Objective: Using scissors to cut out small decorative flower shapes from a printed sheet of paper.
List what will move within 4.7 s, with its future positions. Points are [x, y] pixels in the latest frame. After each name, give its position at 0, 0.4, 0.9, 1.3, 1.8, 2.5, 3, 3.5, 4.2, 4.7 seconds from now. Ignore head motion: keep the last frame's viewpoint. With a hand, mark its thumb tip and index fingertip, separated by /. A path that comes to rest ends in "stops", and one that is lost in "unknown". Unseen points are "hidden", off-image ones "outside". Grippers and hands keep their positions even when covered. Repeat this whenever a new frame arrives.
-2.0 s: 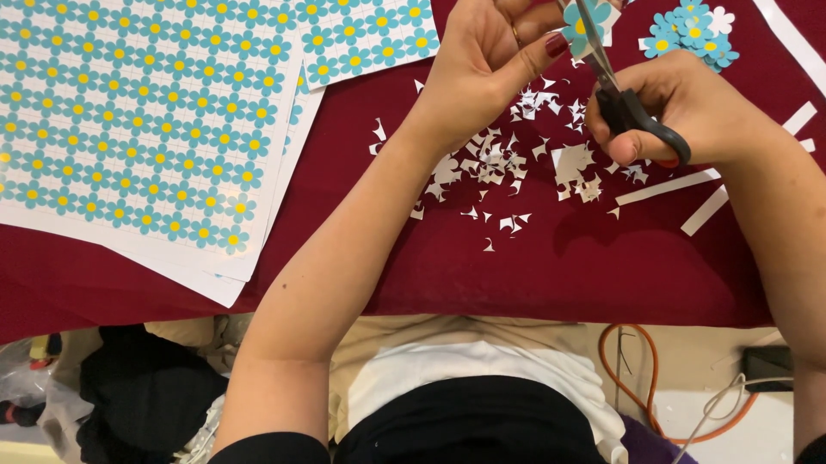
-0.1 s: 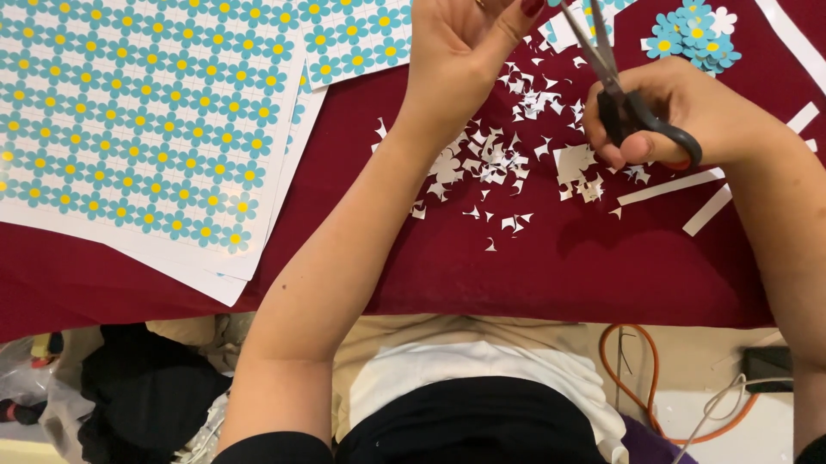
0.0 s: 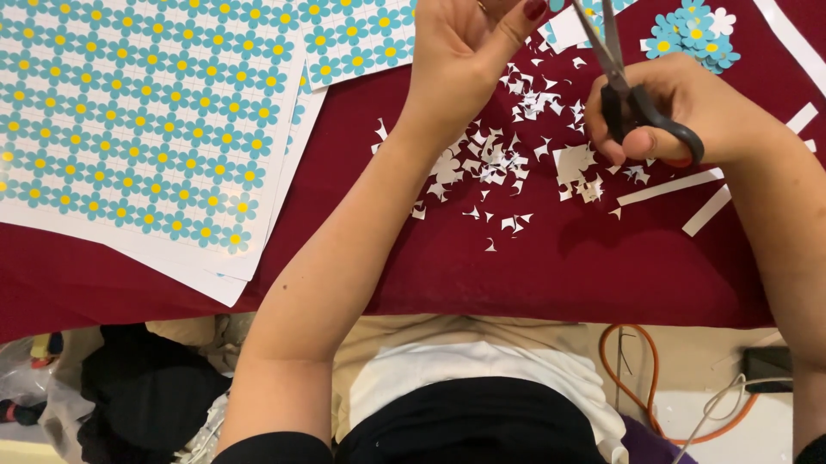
black-handled scissors: [621, 89] [685, 26] [682, 26] [622, 65] [609, 70] stops
small blue paper flower: [556, 3] [584, 17] [594, 66] [586, 32] stops
left hand: [546, 6]/outside [570, 35]/outside [583, 85]/[594, 12] [570, 34]/[570, 15] [570, 37]/[557, 33] [576, 45]/[557, 37] [575, 41]/[546, 35] stops
right hand: [623, 148]/[611, 149] [611, 66]/[613, 58] [612, 56]/[620, 64] [591, 109]/[595, 110] [578, 125]/[585, 118] stops

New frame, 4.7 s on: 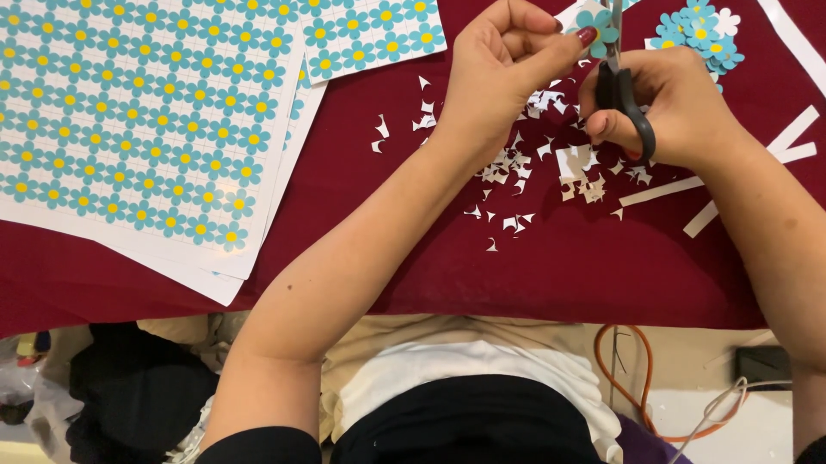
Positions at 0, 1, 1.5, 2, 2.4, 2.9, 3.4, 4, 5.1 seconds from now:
small blue paper flower: [595, 32] [584, 31] [579, 29] [582, 23] [579, 17] [581, 9] [581, 8] [580, 10] [580, 16]
left hand: [583, 42]/[553, 33] [574, 35]/[543, 17] [565, 30]/[542, 9] [570, 22]/outside [572, 24]/outside [576, 29]/outside [567, 26]/[548, 30] [564, 17]/[559, 34] [563, 18]/[559, 45]
right hand: [586, 125]/[590, 122] [587, 129]/[607, 127] [586, 131]/[607, 129] [585, 129]/[609, 128] [586, 130]/[608, 127] [587, 127]/[610, 125] [587, 131]/[610, 126] [586, 139]/[611, 132] [585, 147]/[618, 139]

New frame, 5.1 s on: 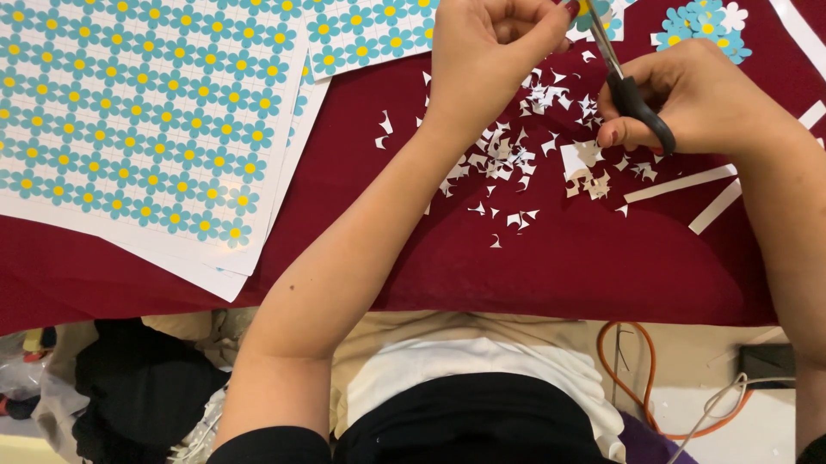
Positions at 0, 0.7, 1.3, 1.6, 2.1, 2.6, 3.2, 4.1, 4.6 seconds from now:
black-handled scissors: [618, 79] [620, 83] [630, 90] [615, 100] [617, 90] [612, 94] [611, 91] stops
small blue paper flower: [585, 9] [585, 14] [589, 15] outside [588, 20] [594, 25] [590, 21] stops
left hand: [567, 12]/[563, 39] [565, 20]/[559, 43] [577, 32]/outside [544, 6]/[549, 34] [569, 21]/outside [571, 23]/[620, 12] [570, 22]/[617, 5] [569, 24]/[617, 1] [568, 22]/outside
right hand: [588, 143]/[622, 134] [594, 147]/[626, 139] [646, 149]/[628, 158] [629, 161]/[596, 159] [608, 160]/[604, 152] [602, 164]/[601, 148] [603, 166]/[605, 144] [604, 164]/[613, 143] [604, 163]/[613, 144]

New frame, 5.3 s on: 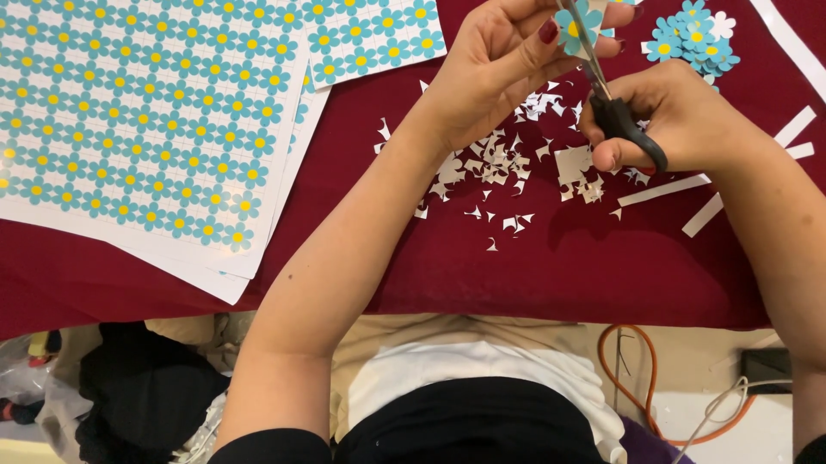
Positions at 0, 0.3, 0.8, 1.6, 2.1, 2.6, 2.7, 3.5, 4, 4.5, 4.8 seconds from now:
black-handled scissors: [605, 98] [605, 98] [607, 97] [686, 34] [675, 45] [607, 74] [607, 76] [609, 78] [607, 84] stops
small blue paper flower: [577, 30] [576, 29] [554, 7] [583, 48] [590, 26] [576, 13] [576, 13] [591, 41] [592, 49] [594, 52] [593, 56]
left hand: [555, 33]/[601, 4] [555, 33]/[602, 1] [535, 22]/outside [583, 47]/[591, 5] [579, 38]/[573, 1] [566, 25]/outside [566, 26]/outside [583, 48]/[563, 1] [585, 53]/[566, 15] [587, 58]/[574, 21] [591, 62]/[577, 31]
right hand: [589, 163]/[604, 148] [588, 163]/[603, 148] [589, 162]/[593, 149] [599, 68]/[619, 54] [595, 80]/[606, 75] [567, 134]/[580, 123] [567, 137]/[579, 124] [570, 137]/[586, 125] [565, 145]/[584, 133] [573, 148]/[591, 138] [575, 147]/[593, 138]

